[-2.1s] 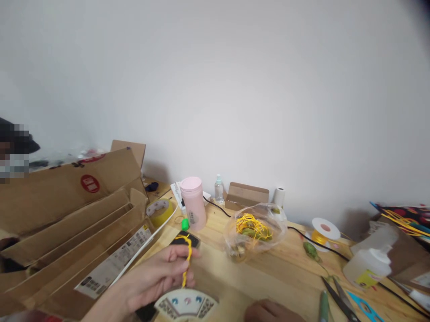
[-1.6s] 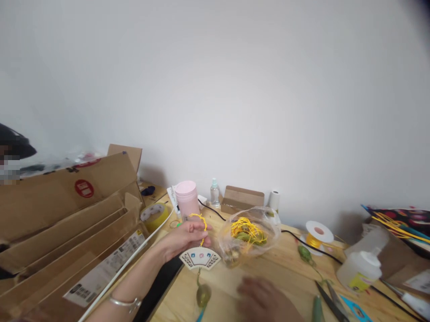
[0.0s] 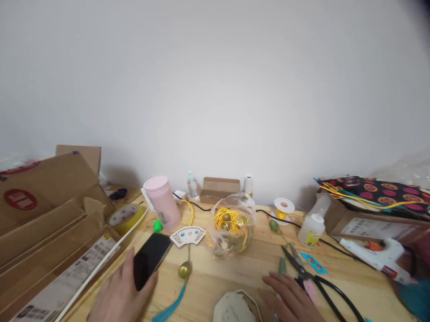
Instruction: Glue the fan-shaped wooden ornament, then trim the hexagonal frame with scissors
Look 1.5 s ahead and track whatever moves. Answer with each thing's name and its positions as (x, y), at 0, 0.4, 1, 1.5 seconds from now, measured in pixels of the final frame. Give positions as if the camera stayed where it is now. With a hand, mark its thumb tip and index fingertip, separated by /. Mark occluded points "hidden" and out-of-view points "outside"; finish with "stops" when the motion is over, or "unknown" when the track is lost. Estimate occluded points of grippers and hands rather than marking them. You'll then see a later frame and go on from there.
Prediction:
wooden lattice polygon frame: (236, 309) (236, 309) (240, 319) (251, 310)
left hand: (152, 268)/(132, 249) (164, 275)/(154, 250) outside/(226, 293) outside/(244, 264)
right hand: (274, 307)/(262, 297) outside/(267, 290) (250, 321)/(239, 293) outside/(256, 279)

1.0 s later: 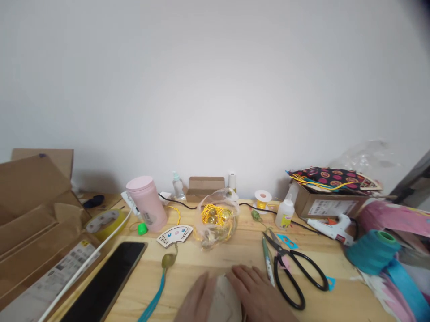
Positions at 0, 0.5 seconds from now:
wooden lattice polygon frame: (226, 301) (234, 287)
left hand: (201, 314)/(213, 281) (231, 318)/(228, 250)
right hand: (234, 300)/(224, 278) (247, 311)/(238, 260)

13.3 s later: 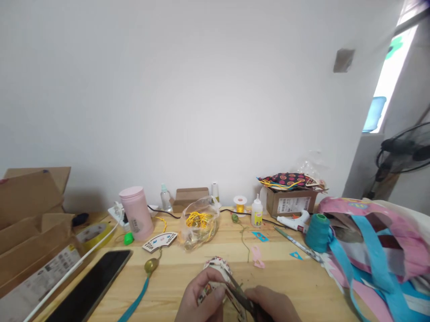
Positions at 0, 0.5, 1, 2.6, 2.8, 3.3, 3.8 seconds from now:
wooden lattice polygon frame: hidden (242, 276) (234, 265) (224, 268) (226, 270) (233, 263) (235, 256)
black scissors: hidden hidden (269, 253) (270, 244) stops

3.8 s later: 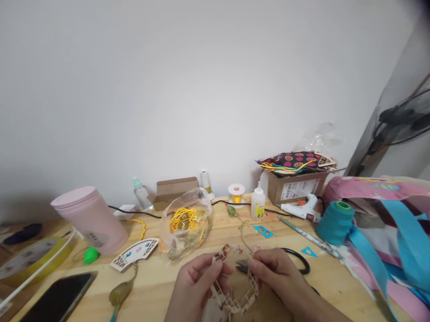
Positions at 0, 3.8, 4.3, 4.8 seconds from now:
right hand: (246, 256)/(261, 283) (364, 229)/(362, 230) (373, 234)/(364, 233) (337, 221)/(343, 223)

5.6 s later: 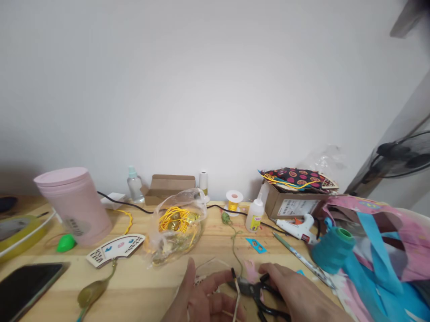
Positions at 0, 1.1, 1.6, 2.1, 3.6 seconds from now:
thin wooden polygon outline frame: (216, 290) (206, 285) hidden hidden (243, 264)
black scissors: (261, 293) (254, 262) (272, 254) (267, 251) (274, 261)
right hand: (286, 321)/(262, 276) (258, 265)/(246, 251) (275, 262)/(263, 243) (272, 256)/(259, 238) (257, 261)/(260, 249)

